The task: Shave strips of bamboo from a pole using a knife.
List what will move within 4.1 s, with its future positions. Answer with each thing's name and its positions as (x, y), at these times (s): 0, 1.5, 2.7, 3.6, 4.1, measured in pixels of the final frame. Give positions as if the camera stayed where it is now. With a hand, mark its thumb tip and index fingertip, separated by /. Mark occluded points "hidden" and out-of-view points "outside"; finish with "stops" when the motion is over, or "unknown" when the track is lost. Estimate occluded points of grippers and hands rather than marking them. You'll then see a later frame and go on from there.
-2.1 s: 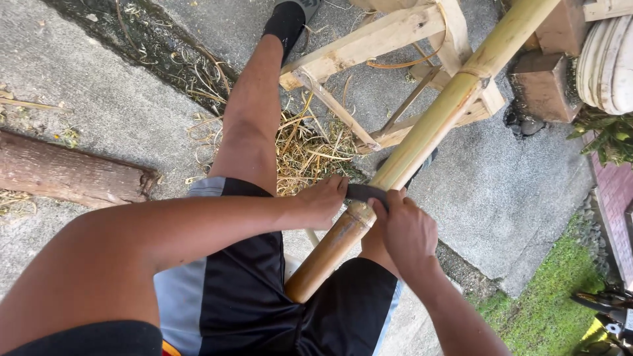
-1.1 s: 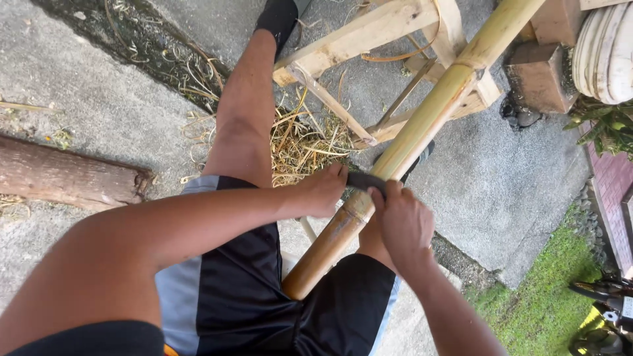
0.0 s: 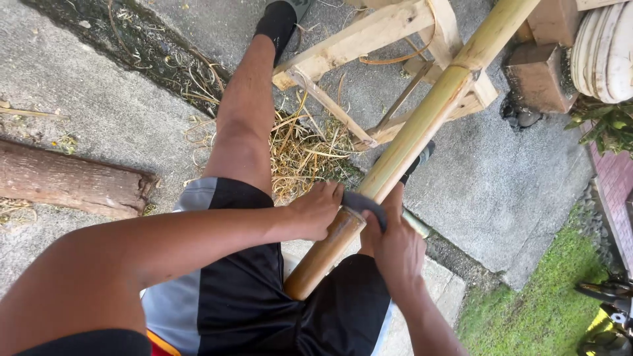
curved knife with wooden handle: (365, 205) (366, 196) (361, 200) (360, 202) (381, 211)
left hand: (319, 227)/(335, 186) (318, 212)/(339, 177) (311, 227)/(335, 182) (309, 217)/(333, 180) (337, 210)/(364, 166)
right hand: (367, 215)/(384, 212) (372, 206)/(388, 202) (362, 209)/(379, 208) (362, 213)/(384, 198) (388, 227)/(391, 229)

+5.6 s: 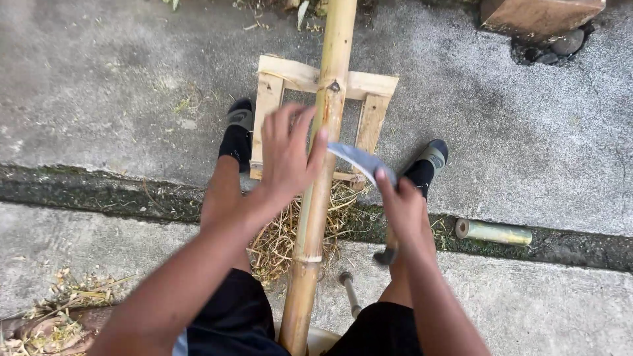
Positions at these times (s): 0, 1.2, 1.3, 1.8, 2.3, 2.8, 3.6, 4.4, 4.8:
curved knife with wooden handle: (374, 167) (344, 88) (344, 88) (343, 87) (342, 94) (345, 124) (337, 196) (325, 264) (352, 136)
left hand: (324, 132)/(312, 107) (324, 61)/(317, 96) (324, 62)/(317, 95) (320, 64)/(318, 92) (321, 70)/(319, 101) (323, 100)/(316, 131) (314, 171)/(306, 200) (303, 239)/(297, 260) (323, 108)/(318, 136)
right hand: (381, 175)/(386, 195) (351, 66)/(369, 100) (351, 66)/(368, 101) (348, 66)/(370, 96) (349, 74)/(371, 106) (351, 107)/(368, 136) (344, 184)/(359, 207) (332, 247)/(350, 267) (337, 139)/(372, 149)

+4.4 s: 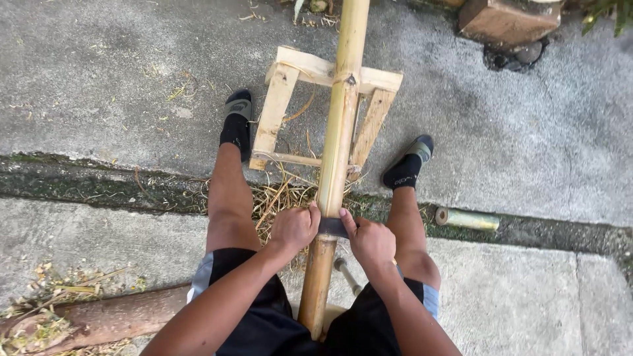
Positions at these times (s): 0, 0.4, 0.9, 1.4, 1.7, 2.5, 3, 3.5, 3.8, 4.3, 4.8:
curved knife with wooden handle: (335, 227) (358, 114) (358, 69) (357, 94) (355, 68) (353, 95) (352, 146) (361, 78) (358, 70) (360, 96) (362, 117)
left hand: (316, 205)/(309, 226) (333, 89)/(326, 116) (334, 52)/(330, 78) (331, 74)/(329, 99) (329, 52)/(328, 80) (328, 79)/(325, 102) (328, 129)/(326, 152) (341, 56)/(336, 79) (334, 53)/(333, 79) (334, 77)/(332, 103) (336, 99)/(334, 125)
right hand: (343, 210)/(357, 231) (346, 116)/(374, 127) (347, 73)/(380, 82) (343, 95)/(374, 99) (344, 71)/(376, 80) (341, 98)/(369, 102) (341, 152)/(371, 160) (351, 79)/(382, 92) (349, 71)/(383, 84) (349, 99)/(383, 109) (351, 119)/(382, 132)

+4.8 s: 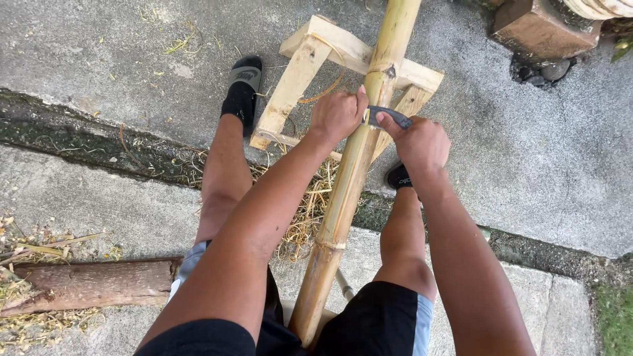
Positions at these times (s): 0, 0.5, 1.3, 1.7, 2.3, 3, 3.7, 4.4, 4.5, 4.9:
curved knife with wooden handle: (389, 117) (385, 136) (362, 203) (349, 234) (354, 191) (359, 184) (356, 179) (353, 175) (351, 179) (346, 221)
left hand: (364, 89)/(353, 117) (362, 108)/(350, 137) (337, 177)/(327, 201) (324, 209)/(314, 227) (336, 164)/(322, 192) (335, 159)/(328, 182) (333, 154)/(325, 179) (332, 158)/(325, 184) (328, 155)/(324, 175) (322, 197)/(315, 220)
right hand: (378, 118)/(408, 138) (375, 138)/(403, 156) (353, 205)/(380, 218) (340, 236)/(370, 251) (350, 195)/(374, 208) (353, 190)/(384, 203) (350, 183)/(381, 192) (347, 183)/(377, 191) (346, 182)/(376, 194) (341, 225)/(372, 238)

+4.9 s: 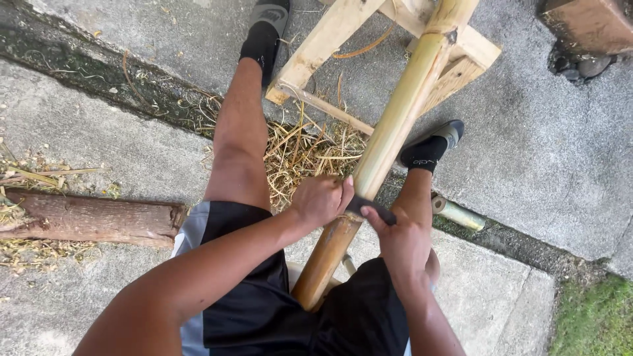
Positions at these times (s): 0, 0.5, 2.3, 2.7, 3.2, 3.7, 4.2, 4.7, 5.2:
curved knife with wooden handle: (371, 209) (366, 214) (453, 35) (453, 31) (451, 30) (448, 34) (441, 51) (428, 79) (418, 105)
right hand: (365, 213)/(393, 231) (361, 212)/(387, 226) (483, 25)/(466, 50) (482, 23)/(467, 45) (485, 18)/(465, 48) (481, 27)/(460, 50) (476, 44)/(452, 68) (461, 71)/(441, 89) (450, 100)/(431, 116)

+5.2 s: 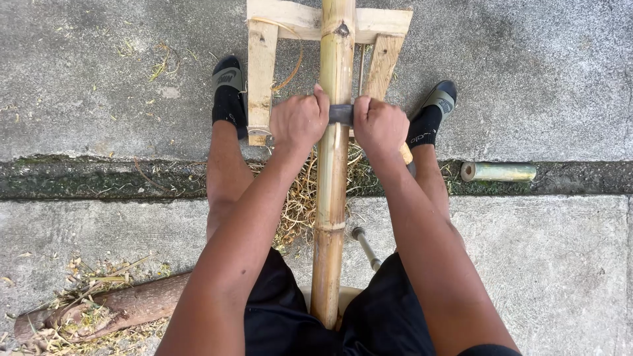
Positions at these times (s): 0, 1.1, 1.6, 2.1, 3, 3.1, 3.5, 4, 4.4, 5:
curved knife with wooden handle: (342, 114) (332, 219) (342, 117) (346, 31) (343, 77) (343, 80) (343, 99) (339, 144) (335, 196) (336, 176)
left hand: (319, 87)/(314, 121) (309, 196)/(305, 223) (322, 87)/(313, 119) unknown
right hand: (366, 94)/(365, 114) (352, 198)/(354, 217) (363, 97)/(366, 120) (368, 6)/(377, 22) (367, 53)/(368, 78) (366, 57)/(369, 81) (366, 78)/(368, 100) (361, 123)/(363, 144) (354, 176)/(359, 196) (356, 158)/(359, 178)

